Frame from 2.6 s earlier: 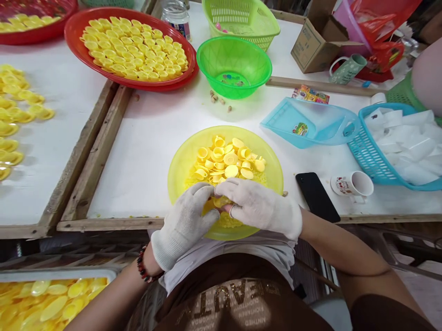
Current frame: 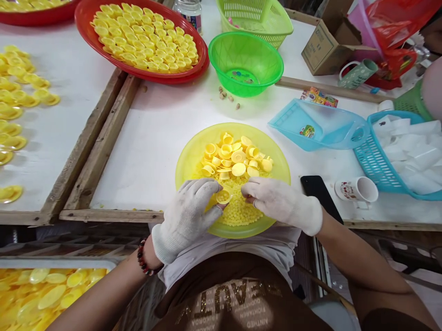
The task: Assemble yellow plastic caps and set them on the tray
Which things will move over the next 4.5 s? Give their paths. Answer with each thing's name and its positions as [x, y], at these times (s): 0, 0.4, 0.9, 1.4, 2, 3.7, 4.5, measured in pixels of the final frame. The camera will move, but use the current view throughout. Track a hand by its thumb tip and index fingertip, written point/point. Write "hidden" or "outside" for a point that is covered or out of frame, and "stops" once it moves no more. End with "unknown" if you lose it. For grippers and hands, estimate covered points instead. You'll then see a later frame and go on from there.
yellow plastic cap: [223, 196] [218, 194] outside [2, 194] stops
yellow plastic cap: hidden hidden [243, 177] [224, 204] [223, 203] outside [35, 167]
left hand: [220, 201]/[220, 193] [216, 200]/[212, 190] [42, 178]/[27, 174] unknown
right hand: [251, 197]/[248, 203] [247, 195]/[244, 200] [241, 176]/[238, 180] [249, 207]/[247, 196] [236, 204]/[224, 201] [237, 199]/[225, 193] [251, 203]/[238, 200]

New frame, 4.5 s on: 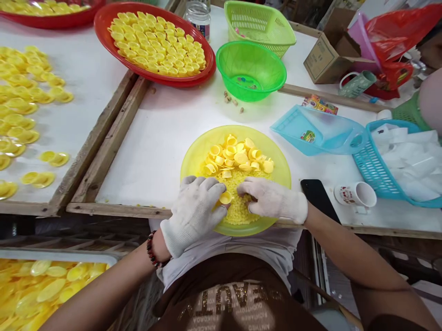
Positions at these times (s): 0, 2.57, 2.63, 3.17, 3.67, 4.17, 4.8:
yellow plastic cap: [225, 197] [37, 191] stops
yellow plastic cap: hidden [227, 184] [227, 184] [228, 184] [227, 185] [227, 184] [90, 172]
right hand: [252, 202]/[240, 199] [247, 201]/[243, 200] [248, 199]/[243, 199] [243, 192]/[239, 187] [239, 187]/[231, 188] [251, 195]/[246, 201] [237, 158]/[239, 159]

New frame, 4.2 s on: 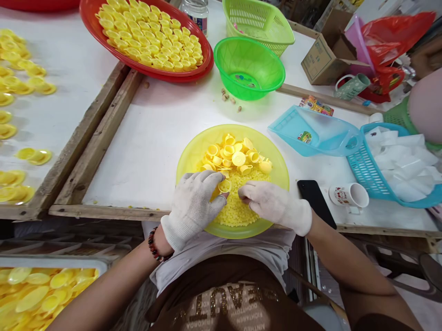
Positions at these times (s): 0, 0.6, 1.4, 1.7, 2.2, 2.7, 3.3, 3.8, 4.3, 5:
yellow plastic cap: [224, 186] [75, 173] [43, 176] [23, 178] stops
yellow plastic cap: hidden [233, 162] [222, 187] [224, 189] [225, 188] [224, 191] [146, 180] [35, 165] stops
yellow plastic cap: hidden hidden hidden hidden hidden hidden [243, 172] [234, 179] [225, 189] [224, 190]
left hand: [223, 192]/[222, 181] [90, 176]/[78, 166] unknown
right hand: [249, 196]/[243, 202] [235, 159]/[236, 159] [237, 213]/[237, 200] [245, 196]/[237, 197] [247, 202]/[244, 203] [237, 187]/[230, 192] [242, 173]/[242, 172] [242, 176]/[243, 183] [235, 212]/[235, 203] [243, 199]/[239, 198]

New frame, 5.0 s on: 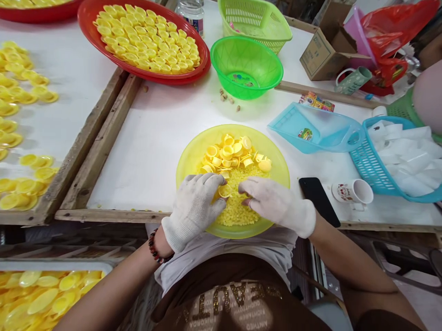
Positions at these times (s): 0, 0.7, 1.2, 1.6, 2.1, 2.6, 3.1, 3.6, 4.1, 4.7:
yellow plastic cap: [224, 190] [204, 190] [106, 167] [53, 155] stops
yellow plastic cap: hidden hidden [244, 178] [236, 199] [234, 198] [232, 195] [199, 190] hidden hidden hidden
yellow plastic cap: hidden hidden hidden hidden hidden hidden hidden [222, 177] [222, 200] [226, 196]
left hand: [221, 197]/[222, 186] [203, 195]/[201, 179] unknown
right hand: [243, 199]/[240, 198] [251, 181]/[244, 178] [241, 181]/[240, 181] [247, 202]/[248, 194] [252, 201]/[245, 199] [249, 195]/[242, 194] [244, 182]/[234, 174] [224, 179]/[222, 183] [233, 189]/[229, 184] [248, 193]/[243, 197]

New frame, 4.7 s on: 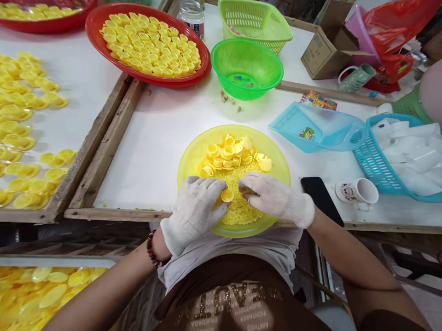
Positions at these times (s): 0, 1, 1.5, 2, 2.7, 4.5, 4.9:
yellow plastic cap: [227, 195] [207, 185] hidden hidden hidden hidden hidden
yellow plastic cap: hidden hidden [228, 163] [224, 189] [227, 187] hidden hidden
left hand: [225, 201]/[224, 192] [212, 192]/[210, 180] unknown
right hand: [249, 193]/[243, 197] [244, 174]/[234, 166] [229, 161]/[230, 162] [241, 191]/[234, 194] [241, 186]/[231, 185] [246, 204]/[242, 197] [245, 192]/[237, 193]

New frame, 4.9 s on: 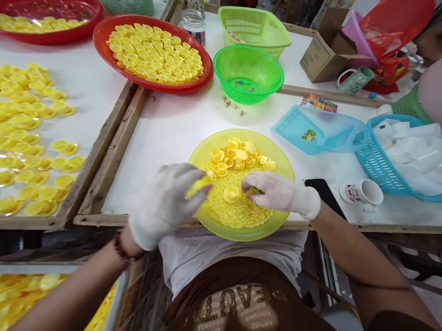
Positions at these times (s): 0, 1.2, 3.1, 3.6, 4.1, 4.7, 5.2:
yellow plastic cap: [231, 194] [219, 184] hidden hidden hidden hidden hidden
yellow plastic cap: hidden hidden [225, 202] [232, 193] [232, 194] [97, 134] [94, 136]
yellow plastic cap: hidden hidden hidden hidden hidden [237, 165] [239, 175]
left hand: [207, 184]/[202, 174] [219, 190]/[219, 174] [145, 137]/[141, 136] [228, 200]/[227, 193] [232, 200]/[232, 191] [127, 146]/[128, 137] unknown
right hand: [251, 195]/[243, 196] [258, 194]/[251, 199] [246, 204]/[244, 188] [244, 196]/[236, 195] [256, 200]/[252, 202] [246, 168]/[242, 169] [250, 172]/[239, 165]

